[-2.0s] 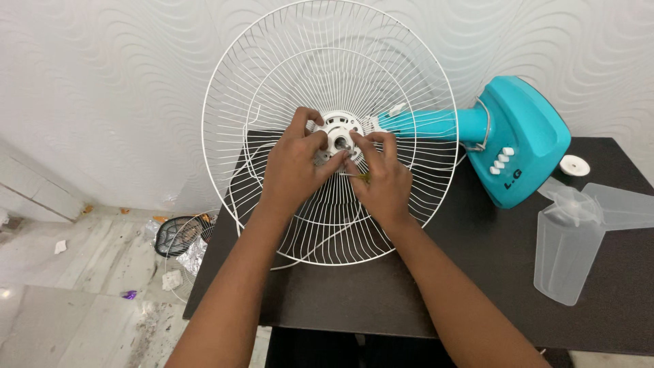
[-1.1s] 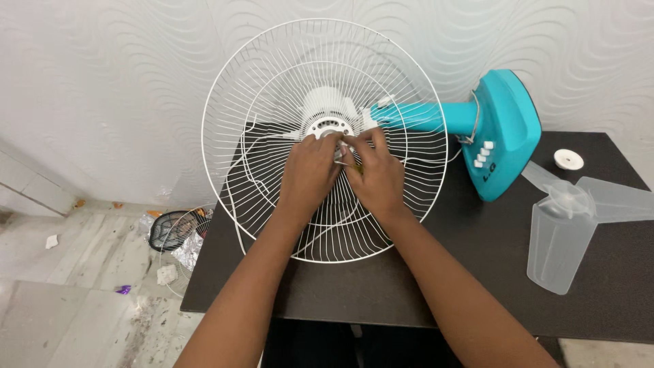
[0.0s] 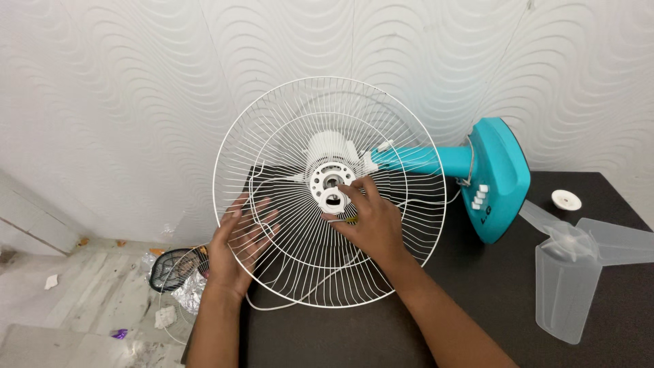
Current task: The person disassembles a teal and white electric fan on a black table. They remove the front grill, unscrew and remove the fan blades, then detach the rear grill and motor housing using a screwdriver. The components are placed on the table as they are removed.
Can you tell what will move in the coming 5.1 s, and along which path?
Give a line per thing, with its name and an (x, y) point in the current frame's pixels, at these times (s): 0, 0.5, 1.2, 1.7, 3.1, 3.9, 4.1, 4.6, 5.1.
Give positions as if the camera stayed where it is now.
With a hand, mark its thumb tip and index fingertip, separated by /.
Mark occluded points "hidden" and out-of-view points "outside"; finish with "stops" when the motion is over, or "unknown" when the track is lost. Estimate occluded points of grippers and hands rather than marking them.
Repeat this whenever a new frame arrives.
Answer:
white wire fan grill: (331, 186) (331, 184) (326, 185) (325, 186) (334, 183) (356, 225) (336, 239) (324, 245) (344, 279)
white plastic ring nut: (333, 200) (349, 194) (548, 238) (604, 257) (446, 237) (463, 241) (460, 245) (457, 238) (408, 268)
yellow-handled screwdriver: (350, 219) (435, 238) (595, 275) (647, 264) (443, 260) (456, 267) (454, 268) (462, 224) (408, 256)
left hand: (241, 210)/(248, 192) (247, 222)/(244, 190) (242, 223)/(241, 191) (239, 227)/(241, 199) (247, 232)/(248, 191) (235, 208)/(254, 193) (230, 217)/(245, 200) (206, 253)/(214, 227) (237, 299)/(241, 260)
right hand: (325, 219)/(343, 187) (343, 209)/(354, 180) (545, 254)/(566, 220) (613, 265)/(608, 268) (424, 236)/(421, 223) (449, 244)/(443, 230) (446, 247)/(439, 234) (434, 233)/(435, 238) (383, 292)/(403, 252)

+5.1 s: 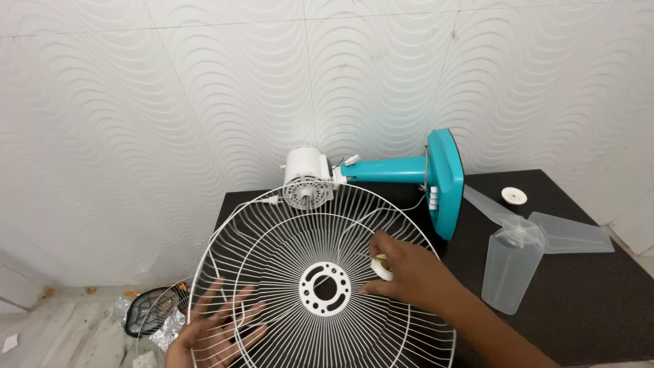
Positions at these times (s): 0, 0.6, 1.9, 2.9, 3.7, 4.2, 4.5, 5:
white wire fan grill: (324, 288) (338, 296) (347, 290) stops
white plastic ring nut: (381, 269) (507, 238) (410, 284) (386, 256) (383, 266) stops
yellow-handled screwdriver: (379, 258) hidden (403, 267) (394, 243) (405, 253) (537, 199) (531, 213) (519, 243)
translucent three-blade fan propeller: (521, 233) (521, 233) (338, 262) (340, 286) (349, 286) (345, 292) stops
round white blade cap: (514, 196) (514, 196) (514, 196) (514, 196) (514, 196) (514, 196) (516, 191) (488, 206)
left hand: (219, 321)/(221, 283) (229, 321)/(232, 293) (249, 231)/(282, 229) (323, 299)/(307, 250) (312, 335)/(331, 271) (340, 319)/(329, 264) (340, 305)/(328, 261) (293, 279)/(283, 252)
right hand: (359, 295)/(375, 254) (482, 228)/(493, 243) (386, 283)/(390, 290) (378, 248)/(377, 249) (382, 260)/(391, 256) (508, 203)/(528, 192) (497, 208)/(510, 188) (481, 224)/(489, 208)

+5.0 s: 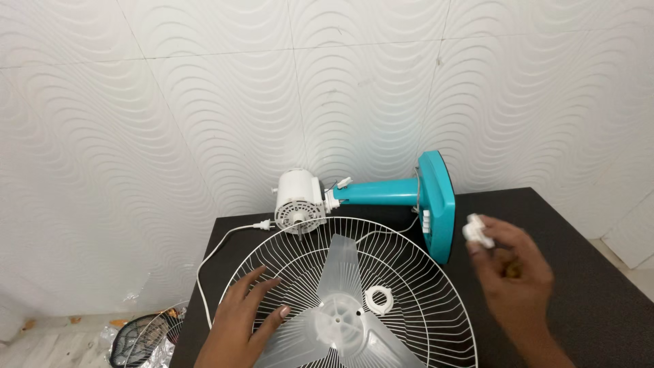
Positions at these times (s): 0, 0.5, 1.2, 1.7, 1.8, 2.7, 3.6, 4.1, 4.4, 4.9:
white wire fan grill: (341, 319) (341, 319) (341, 318) (354, 331) (356, 336) (433, 271) (570, 265) (548, 259) (551, 259) (531, 253)
yellow-handled screwdriver: (510, 268) (487, 279) (462, 290) (469, 296) (487, 290) (618, 251) hidden hidden hidden outside
round white blade cap: (477, 232) (382, 295) (564, 262) stops
teal and white fan body: (388, 192) (388, 192) (388, 192) (388, 192) (388, 192) (388, 192) (388, 192) (388, 192) (378, 191) (353, 198)
left hand: (286, 306)/(276, 278) (278, 304)/(271, 276) (217, 310)/(214, 298) (232, 332)/(232, 316) (232, 337)/(233, 321) (269, 248)/(278, 221) (320, 282)/(323, 268) (303, 236)/(280, 202) (315, 219)/(288, 188) (291, 237)/(261, 207)
right hand: (472, 248)/(479, 232) (389, 282)/(383, 271) (446, 289)/(452, 304) (455, 295)/(460, 308) (459, 301)/(463, 308) (586, 252)/(574, 258) outside/(649, 326) outside/(644, 334) (651, 296)/(636, 324) (648, 284)/(635, 306)

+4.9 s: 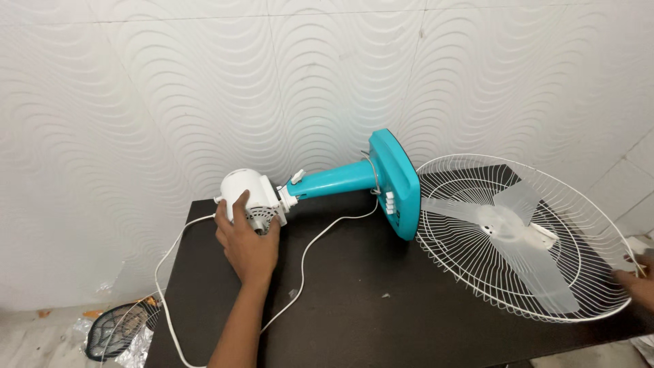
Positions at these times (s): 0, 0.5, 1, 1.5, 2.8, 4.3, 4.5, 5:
yellow-handled screwdriver: (638, 268) (482, 251) (315, 233) (313, 234) (313, 242) (309, 234) (312, 230) (313, 229)
teal and white fan body: (342, 180) (347, 180) (337, 180) (329, 179) (319, 177) stops
left hand: (279, 222)/(246, 192) (261, 213)/(256, 196) (239, 217)/(232, 201) (241, 220)/(225, 204) (265, 248)/(236, 200) (276, 240)/(236, 203) stops
right hand: (616, 253)/(603, 274) (476, 246)/(449, 239) (302, 235)/(301, 218) (295, 236)/(294, 212) (299, 228)/(287, 213) (307, 235)/(302, 214) (308, 233)/(310, 212) (302, 232)/(306, 221)

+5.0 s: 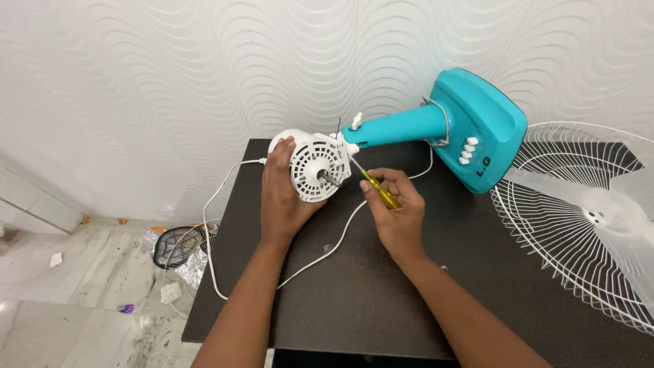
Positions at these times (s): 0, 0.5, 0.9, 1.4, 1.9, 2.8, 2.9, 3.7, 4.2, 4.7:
yellow-handled screwdriver: (376, 185) (368, 194) (367, 194) (368, 195) (367, 193) (368, 194) (367, 195) (355, 186) (358, 191) (351, 179)
right hand: (363, 186)/(368, 175) (357, 192)/(353, 177) (357, 193)/(353, 178) (358, 192)/(353, 178) (358, 190)/(357, 180) (360, 190)/(355, 179) (360, 190)/(356, 180) (358, 200)/(354, 179) (350, 199)/(353, 176) (358, 190)/(355, 176)

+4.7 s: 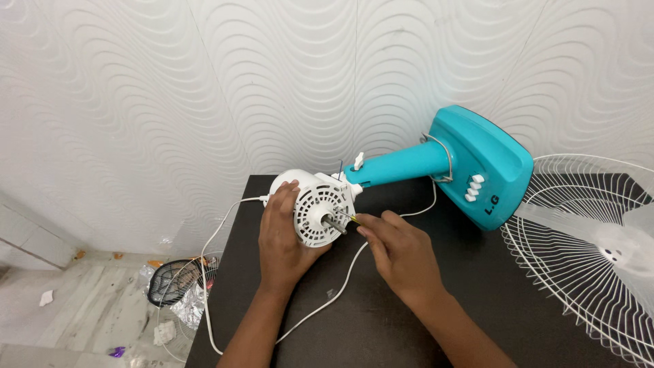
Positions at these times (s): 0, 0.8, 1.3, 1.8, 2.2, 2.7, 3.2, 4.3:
right hand: (362, 231)/(359, 216) (364, 227)/(365, 220) (358, 228)/(364, 220) (359, 234)/(357, 218) (352, 222)/(361, 222) (353, 230)/(362, 219) (353, 230)/(358, 218) (356, 235)/(355, 218)

